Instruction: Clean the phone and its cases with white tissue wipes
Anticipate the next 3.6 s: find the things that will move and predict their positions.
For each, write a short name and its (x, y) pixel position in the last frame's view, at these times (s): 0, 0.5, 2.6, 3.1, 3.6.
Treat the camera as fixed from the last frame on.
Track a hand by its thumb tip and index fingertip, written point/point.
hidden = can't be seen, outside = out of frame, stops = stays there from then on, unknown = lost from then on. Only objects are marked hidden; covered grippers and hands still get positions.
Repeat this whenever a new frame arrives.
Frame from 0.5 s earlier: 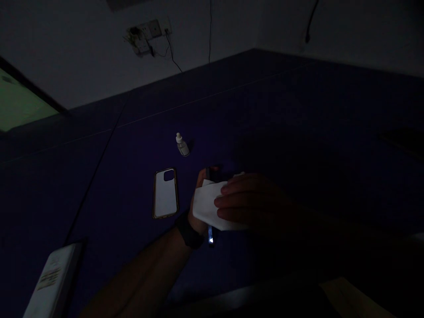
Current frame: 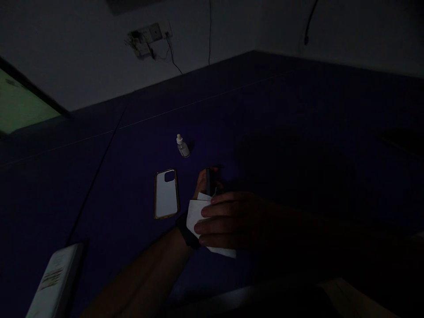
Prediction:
white tissue wipe: (208, 224) (236, 179) (210, 218) (204, 229) (216, 176)
right hand: (225, 243)/(203, 243) (238, 161)/(229, 153) (226, 255)/(203, 236) (210, 239)/(192, 235) (220, 193)/(203, 179)

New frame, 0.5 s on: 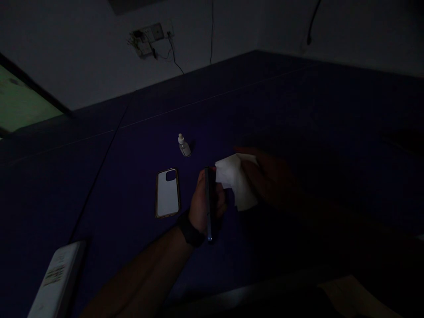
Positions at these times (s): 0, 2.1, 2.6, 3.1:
white tissue wipe: (237, 178) (211, 217) (205, 228) (217, 175)
right hand: (239, 161)/(230, 153) (227, 254)/(204, 234) (211, 238)/(193, 234) (221, 192)/(204, 179)

